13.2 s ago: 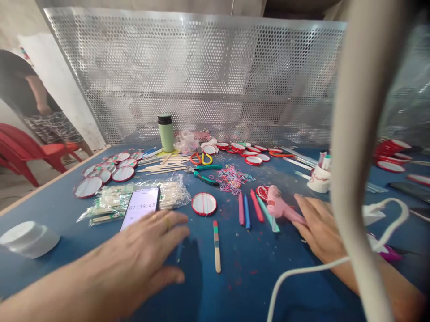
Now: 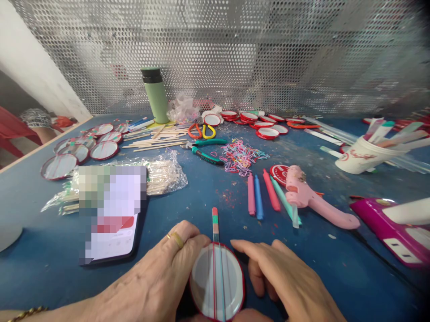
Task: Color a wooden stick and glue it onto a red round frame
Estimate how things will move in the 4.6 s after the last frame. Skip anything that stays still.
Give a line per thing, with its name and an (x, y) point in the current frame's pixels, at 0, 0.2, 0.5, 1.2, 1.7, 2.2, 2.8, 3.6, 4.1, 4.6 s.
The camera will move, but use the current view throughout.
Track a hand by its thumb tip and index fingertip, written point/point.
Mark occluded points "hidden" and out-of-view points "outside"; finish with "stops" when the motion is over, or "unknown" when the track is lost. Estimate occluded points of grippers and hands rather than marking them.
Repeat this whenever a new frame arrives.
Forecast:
red round frame: (218, 282) (211, 268) (214, 264) (246, 295) (244, 283) (249, 228) (225, 264) (215, 282) (215, 264) (215, 264)
colored flat wooden stick: (216, 229) (210, 219) (212, 206) (236, 191) (244, 186) (236, 188) (216, 222) (212, 238) stops
left hand: (210, 310)/(221, 261) (199, 293)/(208, 239) (206, 290)/(212, 235) outside/(221, 220) (227, 313)/(218, 203) (223, 238)/(217, 241) (211, 245)/(203, 255) (201, 247)/(201, 243) (160, 214)/(176, 216) (13, 145)/(66, 156)

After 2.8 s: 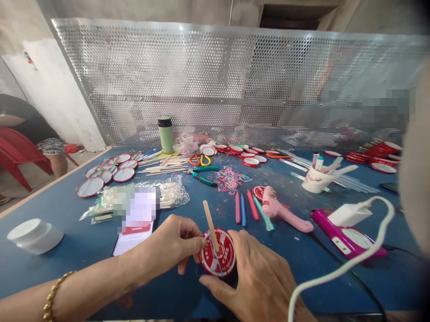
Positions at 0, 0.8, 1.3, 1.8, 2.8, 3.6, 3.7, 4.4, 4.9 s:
red round frame: (218, 253) (211, 268) (212, 255) stops
colored flat wooden stick: (211, 226) (208, 239) stops
green-handled cutting pliers: (202, 174) (202, 174) (202, 174) (202, 174) (202, 174) (206, 157) (215, 160) (228, 174) (227, 174)
thin plain wooden stick: hidden hidden hidden hidden hidden hidden hidden (193, 152) (200, 157)
left hand: (208, 242)/(202, 252) (200, 247)/(200, 247) (173, 217)/(183, 220) (126, 171)/(138, 176) (165, 164)/(167, 166) (174, 170)/(178, 168) (174, 170)/(177, 169) (183, 157)/(187, 162) (198, 162)/(206, 163)
right hand: (204, 270)/(225, 244) (196, 294)/(224, 273) (255, 229)/(255, 224) (258, 184)/(255, 185) (203, 171)/(204, 167) (209, 161)/(212, 167) (216, 150)/(212, 159) (226, 167)/(218, 173) (221, 176)/(216, 185)

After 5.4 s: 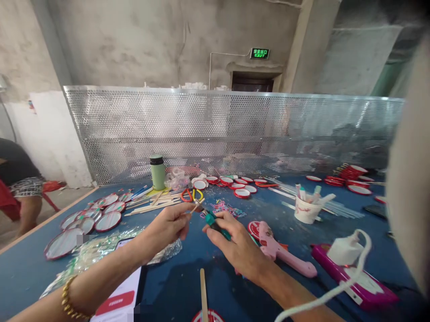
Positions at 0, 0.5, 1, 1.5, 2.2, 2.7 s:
green-handled cutting pliers: (214, 222) (213, 224) (213, 225) (209, 229) (202, 236) (200, 236)
thin plain wooden stick: (197, 207) (197, 207) (198, 208) (196, 213) (188, 216) hidden
left hand: (191, 216)/(201, 211) (195, 216)/(200, 218) (194, 217)/(199, 220) (192, 220)/(197, 225) (180, 223)/(183, 228) unknown
right hand: (208, 227)/(205, 237) (206, 231)/(206, 242) (206, 231)/(208, 247) (205, 241)/(207, 241) (197, 234)/(198, 241) (196, 234)/(196, 242)

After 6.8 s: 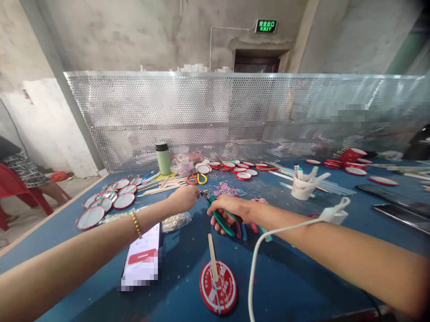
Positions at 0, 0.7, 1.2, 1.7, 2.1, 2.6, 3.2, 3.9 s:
green-handled cutting pliers: (216, 208) (214, 206) (215, 204) (212, 202) (213, 202) (214, 203) (226, 197) (207, 181)
thin plain wooden stick: (200, 191) (201, 188) (201, 189) (200, 185) (200, 185) (199, 184) (186, 180) hidden
left hand: (192, 196)/(197, 199) (194, 192)/(199, 197) (194, 194)/(197, 200) (193, 190)/(196, 193) (193, 190)/(197, 192) (193, 190)/(196, 193) (180, 188)/(184, 189) (224, 214)/(221, 213)
right hand: (210, 212)/(210, 216) (209, 207)/(208, 210) (209, 208)/(209, 212) (206, 205)/(204, 205) (207, 205)/(205, 205) (206, 205)/(207, 206) (218, 192)/(218, 197) (204, 184)/(210, 181)

